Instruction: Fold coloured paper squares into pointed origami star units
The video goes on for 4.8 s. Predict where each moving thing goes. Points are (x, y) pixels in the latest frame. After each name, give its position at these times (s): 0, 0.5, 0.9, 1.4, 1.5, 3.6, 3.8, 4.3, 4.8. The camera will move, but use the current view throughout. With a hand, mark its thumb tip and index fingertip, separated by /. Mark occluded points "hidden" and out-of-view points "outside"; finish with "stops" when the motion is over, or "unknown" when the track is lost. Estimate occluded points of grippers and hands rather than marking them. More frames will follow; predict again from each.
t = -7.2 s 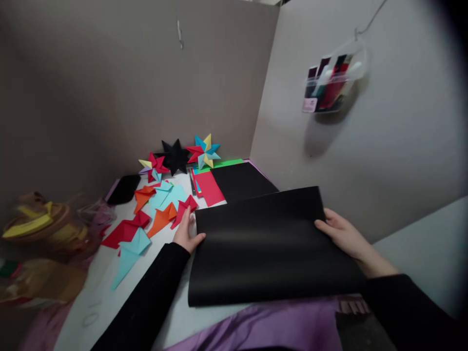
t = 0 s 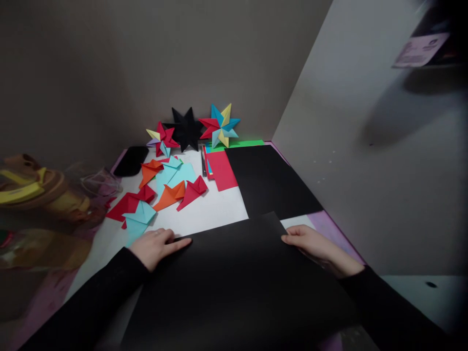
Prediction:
large black paper sheet: (238, 291) (238, 290) (238, 283) (245, 281) (245, 269) (243, 245) stops
left hand: (163, 247)/(187, 239) (192, 247)/(204, 228) (187, 248)/(210, 228) (206, 246)/(211, 226) (206, 245)/(210, 225) (209, 233)/(206, 207) stops
right hand: (280, 238)/(288, 247) (281, 237)/(290, 246) (282, 236)/(295, 241) (284, 227)/(298, 228) (281, 219)/(294, 218) (293, 300)/(280, 266) (293, 282)/(283, 267) (286, 271)/(282, 250) (289, 242)/(287, 229)

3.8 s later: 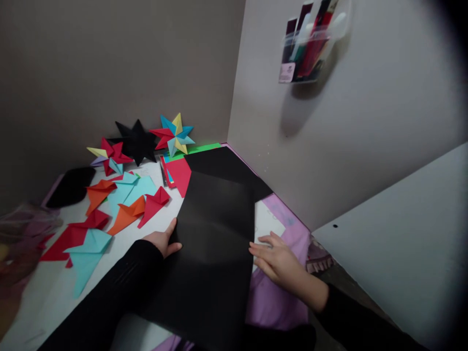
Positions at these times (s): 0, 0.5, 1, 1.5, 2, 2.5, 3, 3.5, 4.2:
large black paper sheet: (211, 246) (211, 245) (212, 246) (212, 243) (214, 242) (208, 223) (206, 221) (207, 218) (209, 223)
left hand: (178, 243)/(172, 220) (178, 242)/(172, 220) (178, 242)/(173, 219) (179, 243)/(172, 220) (178, 243)/(172, 220) (180, 239)/(173, 224) (178, 245)/(191, 203) stops
right hand: (257, 262)/(248, 252) (252, 255)/(246, 238) (250, 229)/(248, 219) (251, 228)/(252, 196) (257, 226)/(258, 205) (232, 192)/(228, 187) (234, 204)/(226, 192) (243, 227)/(238, 200) (258, 264)/(248, 226)

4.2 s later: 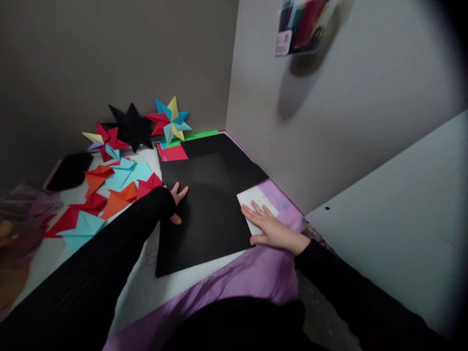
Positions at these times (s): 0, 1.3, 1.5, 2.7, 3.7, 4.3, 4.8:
large black paper sheet: (203, 207) (210, 208) (209, 209) (182, 215) (162, 194) (171, 198) (173, 200)
left hand: (177, 225)/(187, 187) (162, 213)/(165, 216) (164, 217)/(163, 222) (71, 209)/(84, 204) (66, 187)/outside (154, 156)/(157, 163) (159, 169)/(157, 168)
right hand: (249, 244)/(242, 209) (244, 210)/(239, 204) (245, 207)/(240, 200) (226, 138)/(224, 138) (245, 146)/(246, 143) (250, 143)/(252, 139) (251, 144)/(251, 139)

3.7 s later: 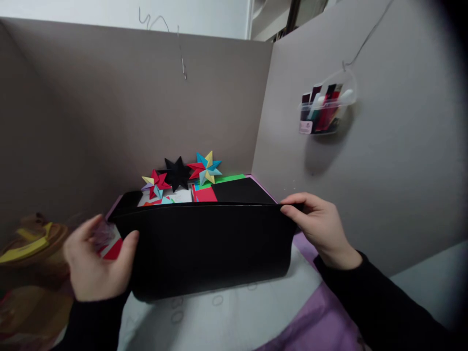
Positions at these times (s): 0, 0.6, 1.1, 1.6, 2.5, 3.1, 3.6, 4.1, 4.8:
large black paper sheet: (212, 248) (217, 251) (217, 252) (220, 252) (220, 273) (217, 273) (219, 274) stops
left hand: (146, 232)/(106, 208) (210, 214)/(208, 217) (208, 221)/(205, 219) (168, 226)/(166, 221) (145, 239)/(146, 236) (142, 238)/(142, 235) (140, 245)/(137, 241) stops
right hand: (283, 206)/(283, 203) (288, 205)/(289, 200) (289, 204)/(288, 200) (235, 213)/(234, 216) (236, 225)/(235, 229) (234, 225)/(225, 220) (234, 227)/(232, 223) (234, 224)/(238, 229) (232, 224)/(238, 225)

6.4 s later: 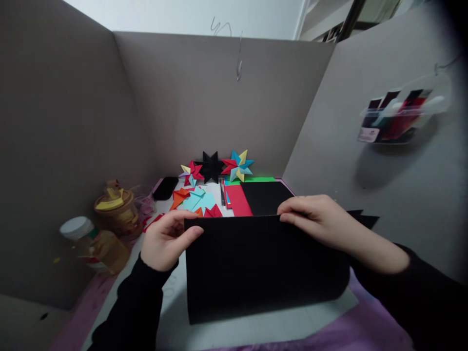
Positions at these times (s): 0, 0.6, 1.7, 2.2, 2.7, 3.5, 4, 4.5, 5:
large black paper sheet: (271, 264) (277, 272) (239, 261) (236, 259) (250, 269) (248, 282) (246, 282) (235, 279) (234, 275)
right hand: (283, 215)/(280, 219) (279, 215)/(277, 222) (316, 215)/(318, 217) (320, 215)/(324, 204) (321, 207)/(325, 202) (273, 215)/(272, 213) (269, 217)/(267, 216) (257, 213)/(256, 212) (251, 215)/(252, 209)

